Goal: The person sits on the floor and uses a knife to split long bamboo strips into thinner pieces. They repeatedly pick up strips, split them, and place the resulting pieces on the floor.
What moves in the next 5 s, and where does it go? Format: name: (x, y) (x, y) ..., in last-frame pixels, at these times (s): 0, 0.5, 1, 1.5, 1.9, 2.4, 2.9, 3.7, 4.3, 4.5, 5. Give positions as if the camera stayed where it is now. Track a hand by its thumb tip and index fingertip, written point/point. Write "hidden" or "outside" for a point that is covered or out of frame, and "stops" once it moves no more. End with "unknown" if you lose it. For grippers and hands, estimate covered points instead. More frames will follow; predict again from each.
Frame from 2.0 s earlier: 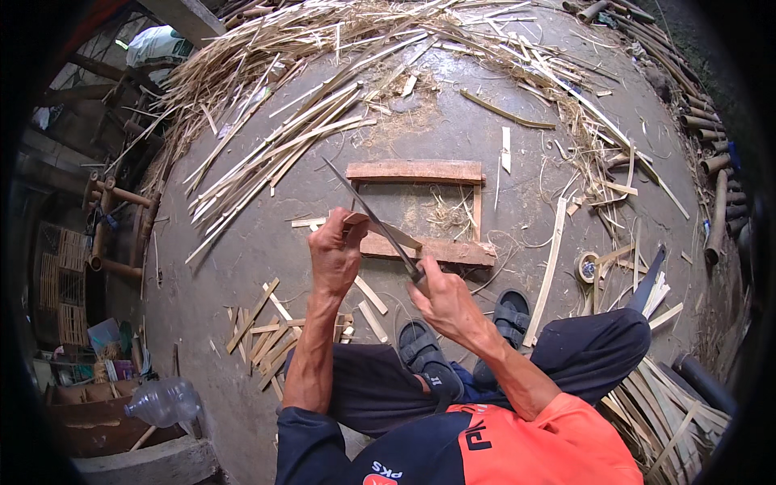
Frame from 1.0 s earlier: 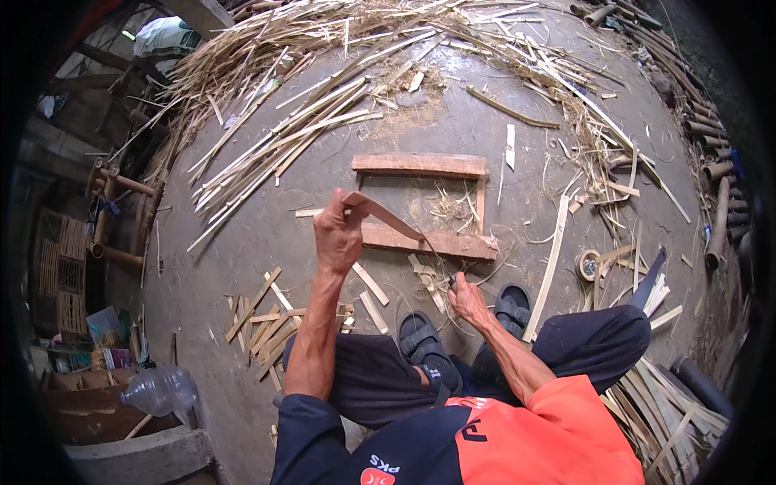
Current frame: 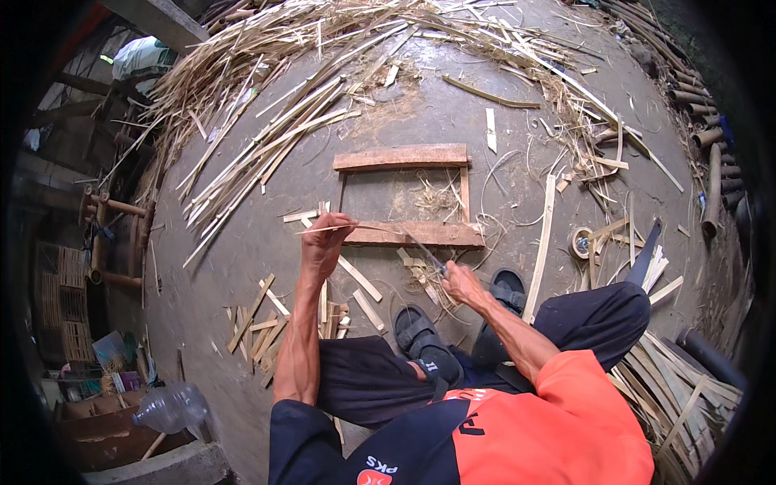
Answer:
large knife with wooden handle: (429, 256) (415, 253) (423, 250) (416, 251) (426, 260) (434, 271) stops
bunch of flat bamboo slats: (354, 227) (339, 227) (333, 225) (298, 268) (330, 285) (321, 277) (260, 192) (372, 179) (341, 200) (339, 208) (355, 239)
pale flat bamboo slat: (542, 249) (542, 249) (542, 249) (542, 249) (542, 249) (543, 245) (520, 202) (379, 176) hidden hidden hidden
left hand: (351, 227)/(350, 226) (342, 230)/(338, 225) (343, 228)/(339, 226) (295, 254)/(287, 257) (337, 265)/(319, 269) (322, 266)/(315, 268) (285, 189)/(280, 179) (373, 161)/(387, 168) (354, 201)/(356, 203) (367, 219)/(357, 234) (376, 241)/(366, 251)
right hand: (441, 279)/(449, 271) (438, 283)/(445, 273) (447, 278)/(455, 268) (449, 281)/(453, 270) (445, 289)/(454, 273) (536, 277)/(548, 276) (513, 218)/(511, 217) (402, 222)/(395, 196) (378, 267)/(375, 247) (368, 268)/(365, 251) (365, 270)/(362, 249)

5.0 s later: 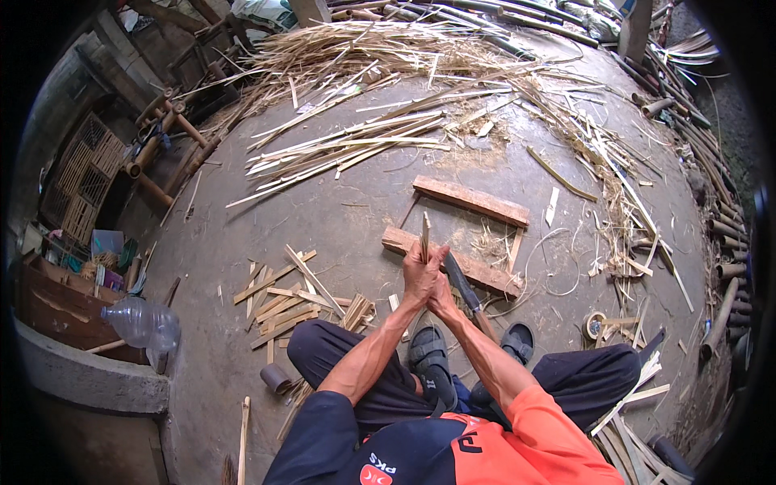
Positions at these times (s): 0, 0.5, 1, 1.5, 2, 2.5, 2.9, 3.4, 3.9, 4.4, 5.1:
large knife with wooden handle: (467, 292) (467, 292) (467, 292) (467, 292) (467, 292) (466, 292) (479, 296) (512, 278) (469, 239) (498, 203) (475, 234)
bunch of flat bamboo slats: (426, 242) (439, 238) (392, 217) (394, 196) (393, 211) (387, 234) (406, 273) (412, 268) (412, 268) (409, 267) (402, 269)
left hand: (446, 249)/(433, 255) (452, 213)/(445, 218) (362, 143)/(360, 154) (360, 141)/(378, 143) (381, 192)/(397, 193) (398, 227)/(396, 236) (421, 267)/(414, 278) (440, 260)/(433, 271) stops
right hand: (420, 273)/(423, 255) (428, 265)/(422, 261) (439, 268)/(420, 267) (434, 275)/(424, 278) (418, 305)/(412, 304) (452, 326)/(465, 307) (478, 342)/(484, 341) (507, 306)/(515, 307) (475, 273)/(485, 272) (481, 246)/(488, 249) (476, 266)/(484, 269)

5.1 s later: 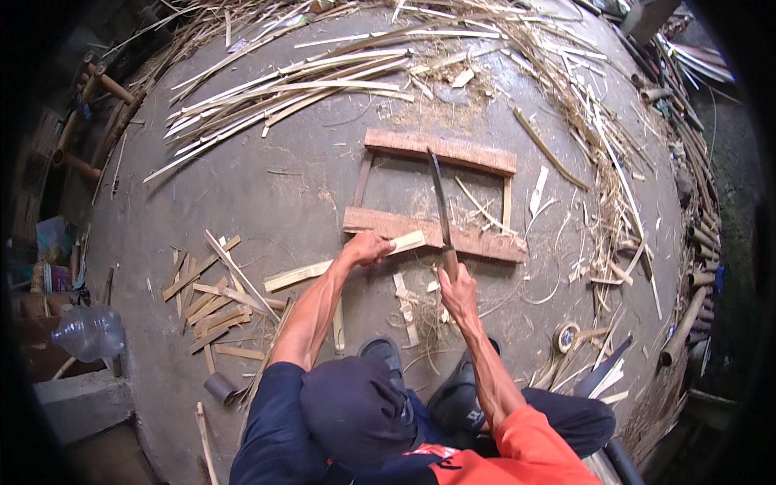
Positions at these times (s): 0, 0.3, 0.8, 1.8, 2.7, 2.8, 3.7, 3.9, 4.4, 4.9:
large knife with wooden handle: (444, 224) (440, 248) (434, 232) (465, 266) (466, 269) (467, 266) (464, 267) stops
bunch of flat bamboo slats: (346, 261) (348, 255) (346, 261) (376, 281) (373, 292) (373, 292) (323, 300) (329, 298) (321, 308) (301, 281)
narrow bamboo slat: (241, 275) (241, 275) (241, 275) (241, 275) (241, 275) (245, 279) (315, 314) hidden hidden hidden
tied bundle of bamboo sticks: hidden hidden hidden (267, 376) (292, 406) (276, 421) stops
left hand: (395, 243)/(383, 256) (396, 240)/(382, 254) (395, 241)/(382, 255) (400, 297)/(391, 290) (317, 369)/(300, 350) (297, 328)/(283, 320) (302, 299)/(314, 276) (324, 283)/(337, 292) (293, 279)/(308, 293) (270, 238)/(283, 261)
right hand: (441, 266)/(451, 268) (440, 268)/(451, 269) (435, 275)/(445, 277) (416, 326)/(410, 315) (420, 343)/(416, 331) (422, 345)/(418, 332) (372, 338)/(379, 325) (376, 359)/(382, 344) (378, 361)/(386, 344) (359, 348)/(368, 329)

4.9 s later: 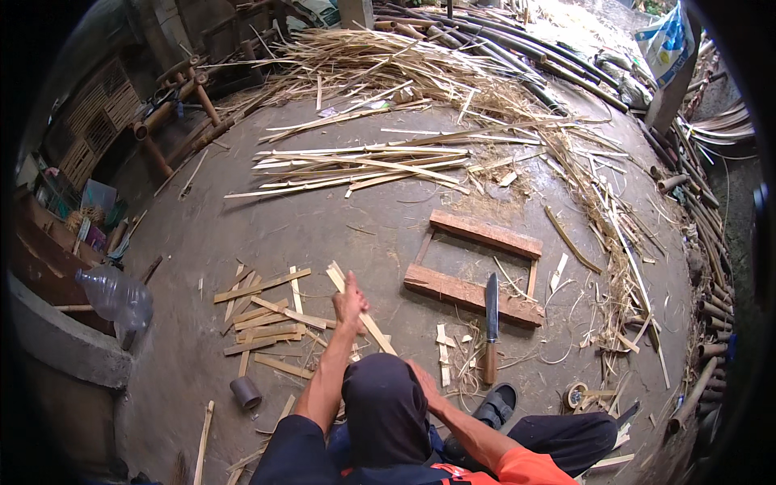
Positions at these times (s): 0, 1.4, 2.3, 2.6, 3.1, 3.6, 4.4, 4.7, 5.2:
large knife with wooden handle: (491, 329) (491, 329) (491, 329) (491, 329) (491, 329) (488, 330) (513, 263) (479, 289) (481, 293)
bunch of flat bamboo slats: (363, 313) (336, 301) (458, 265) (450, 285) (387, 290) (380, 332) stops
long bamboo strip: hidden (475, 151) (545, 205) (517, 217) (408, 232) (347, 295) stops
left hand: (350, 272)/(355, 293) (379, 274)/(364, 271) (488, 184)/(489, 197) (461, 193)/(472, 204) (413, 218)/(404, 225) (352, 289)/(351, 294) stops
right hand: (396, 379)/(405, 367) (449, 186)/(448, 184) (538, 271)/(522, 259) (519, 296)/(500, 288) (470, 316)/(462, 321) (480, 366)/(496, 353) (488, 304)/(501, 301) (472, 328)/(481, 322) (471, 331)/(481, 330)

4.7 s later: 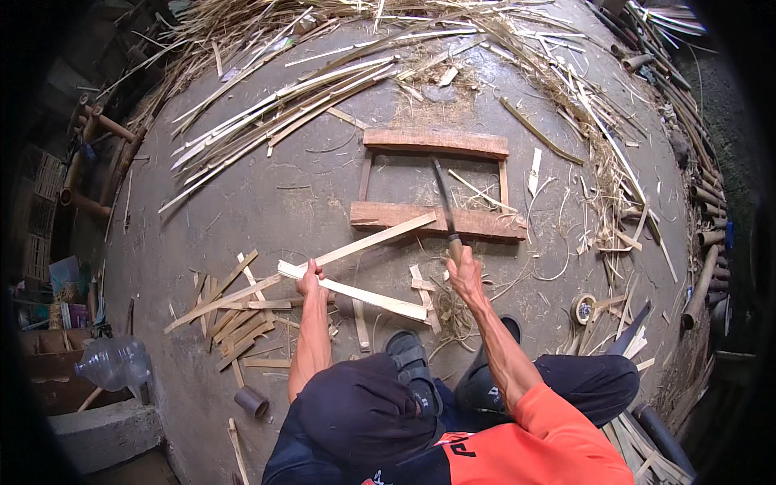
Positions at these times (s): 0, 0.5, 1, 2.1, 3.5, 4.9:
large knife with wooden handle: (447, 218) (452, 222) (492, 256) stops
bunch of flat bamboo slats: (353, 291) (351, 296) (317, 258) (378, 252) (411, 301) (398, 267)
long bamboo strip: (303, 266) (304, 268) (224, 166) (325, 143) (465, 127) (308, 138)
left hand: (311, 261)/(313, 267) (307, 262)/(308, 267) (288, 186)/(290, 190) (414, 224)/(399, 238) (466, 259)/(452, 253) (401, 260)/(410, 253)
right hand: (450, 267)/(459, 258) (451, 270)/(462, 265) (419, 259)/(424, 226) (397, 294)/(398, 252) (378, 315)/(377, 319) (397, 302)/(403, 273)

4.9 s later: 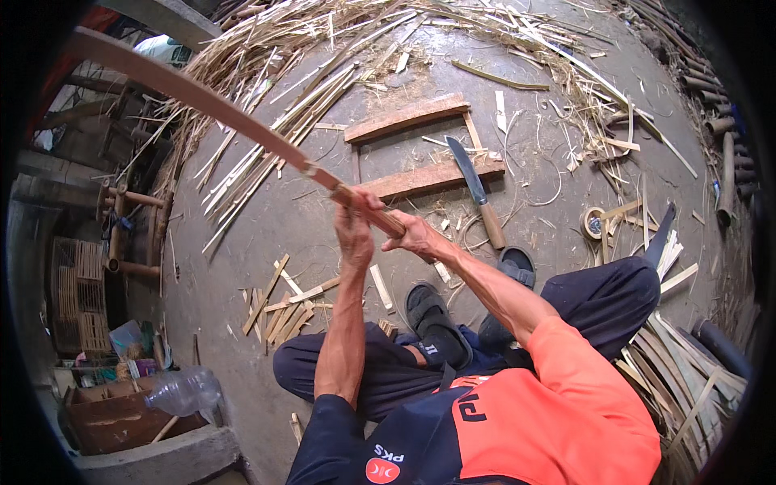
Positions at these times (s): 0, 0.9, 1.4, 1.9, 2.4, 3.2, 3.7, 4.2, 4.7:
hand saw: (657, 242) (657, 242) (638, 268) (723, 172) (374, 210) (388, 219) (366, 210) (365, 212) (351, 204)
bunch of flat bamboo slats: (370, 213) (350, 209) (328, 229) (307, 249) (339, 256) stops
long bamboo strip: (273, 143) (280, 68) (471, 131) (384, 160) (386, 159) (385, 166) (388, 156) (389, 159) (392, 165)
left hand: (354, 199)/(364, 195) (328, 161)/(337, 158) (375, 191)/(376, 186) (349, 196)/(346, 202) (359, 216)/(362, 226) stops
right hand: (387, 248)/(389, 224) (451, 284)/(459, 227) (599, 311)/(611, 302) (712, 272)/(706, 265) (426, 250)/(423, 227) (437, 254)/(423, 231) (417, 245)/(402, 220) (420, 251)/(404, 225) (406, 245)/(396, 222)

